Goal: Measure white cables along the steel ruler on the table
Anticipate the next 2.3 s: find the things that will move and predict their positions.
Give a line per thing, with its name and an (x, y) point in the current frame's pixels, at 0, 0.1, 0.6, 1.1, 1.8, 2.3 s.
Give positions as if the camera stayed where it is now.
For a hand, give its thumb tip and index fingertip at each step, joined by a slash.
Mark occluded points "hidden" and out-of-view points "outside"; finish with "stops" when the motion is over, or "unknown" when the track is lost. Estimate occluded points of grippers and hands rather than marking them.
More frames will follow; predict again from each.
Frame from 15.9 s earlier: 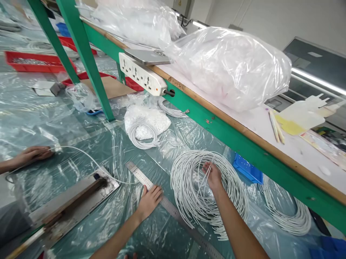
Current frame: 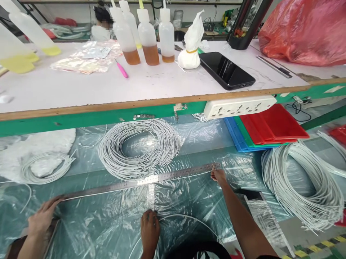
white cable: (141, 186) (141, 185) (142, 184) (155, 179) (183, 172) (200, 169)
left hand: (153, 216)/(155, 213) (153, 216)/(156, 213) (155, 214)/(157, 212) (167, 207)/(166, 204) (213, 174)/(215, 167) (212, 176)/(217, 167)
right hand: (211, 168)/(211, 171) (211, 167)/(211, 171) (211, 166)/(211, 170) (213, 163)/(212, 167) (217, 163)/(217, 167) (218, 165)/(218, 172)

